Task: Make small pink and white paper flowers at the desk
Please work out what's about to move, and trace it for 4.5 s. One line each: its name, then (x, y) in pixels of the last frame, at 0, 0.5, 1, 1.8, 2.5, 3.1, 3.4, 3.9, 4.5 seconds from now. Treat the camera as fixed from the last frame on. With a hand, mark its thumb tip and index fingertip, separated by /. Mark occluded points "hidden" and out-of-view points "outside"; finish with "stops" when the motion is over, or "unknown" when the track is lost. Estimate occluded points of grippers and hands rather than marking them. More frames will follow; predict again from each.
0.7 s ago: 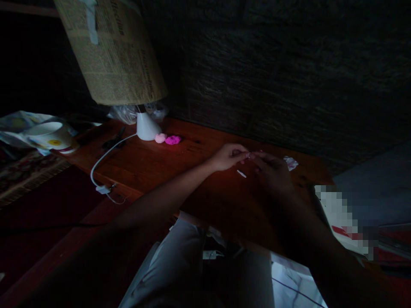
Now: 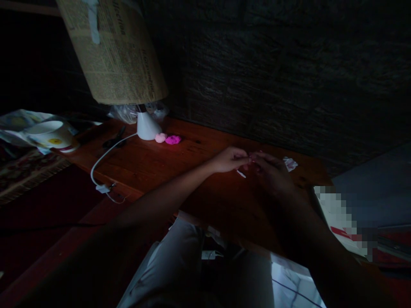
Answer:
left hand: (256, 161)/(249, 167) (258, 163)/(251, 167) (253, 154)/(250, 154) (251, 153)/(251, 153) (251, 153)/(251, 153) (252, 153)/(251, 152) (256, 161)/(254, 156) (254, 156)/(254, 152) (255, 154)/(253, 156)
right hand: (252, 156)/(250, 156) (254, 155)/(253, 156) (252, 156)/(251, 154) (251, 157)/(251, 156) (252, 156)/(251, 154) (254, 154)/(256, 151) (255, 154)/(262, 156) (254, 154)/(252, 156) (253, 154)/(250, 159)

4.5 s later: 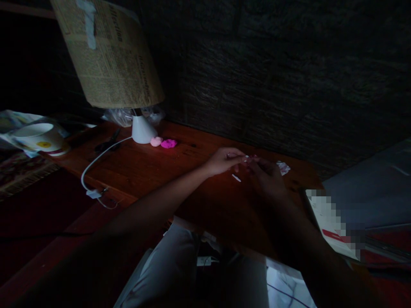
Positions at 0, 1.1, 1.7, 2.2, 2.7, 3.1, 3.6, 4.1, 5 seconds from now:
left hand: (249, 159)/(248, 161) (254, 162)/(246, 169) stops
right hand: (247, 159)/(244, 163) (248, 160)/(247, 160) (247, 160)/(246, 161) (248, 159)/(248, 159) (249, 159)/(246, 158) (248, 159)/(247, 157) (249, 158)/(248, 155) (250, 156)/(247, 157) (247, 159)/(244, 158)

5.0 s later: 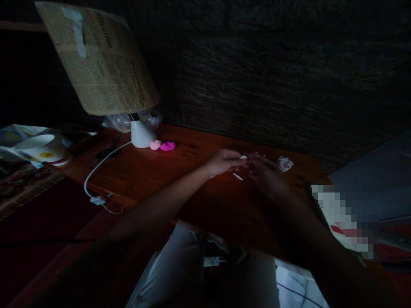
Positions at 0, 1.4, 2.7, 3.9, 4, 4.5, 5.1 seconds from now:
left hand: (250, 162)/(247, 166) (249, 154)/(249, 157) (246, 152)/(246, 154) (249, 154)/(247, 155) stops

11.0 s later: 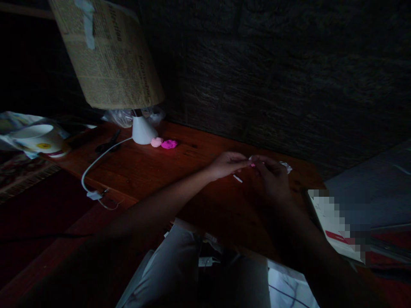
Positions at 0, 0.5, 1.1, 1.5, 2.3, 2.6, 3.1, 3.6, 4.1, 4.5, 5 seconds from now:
small pink and white flower: (250, 161) (250, 161) (249, 160) (252, 161) (254, 159) (261, 155) (261, 157) (255, 157) (253, 157) stops
thin white rolled strip: (238, 178) (238, 178) (238, 178) (238, 178) (243, 169) (245, 165) (243, 156) (249, 157) hidden hidden hidden
left hand: (256, 162)/(251, 168) (255, 162)/(249, 168) (254, 161)/(249, 170) (253, 166)/(251, 169) (244, 172)/(247, 173) (248, 169)/(249, 169) (249, 160)/(246, 160) (250, 162)/(246, 159) stops
right hand: (253, 158)/(249, 159) (251, 158)/(248, 159) (250, 159)/(246, 157) (253, 157)/(251, 158) (255, 157)/(255, 153) (259, 156)/(263, 150) (259, 157)/(262, 150) (255, 159)/(257, 154) (253, 159)/(255, 155) stops

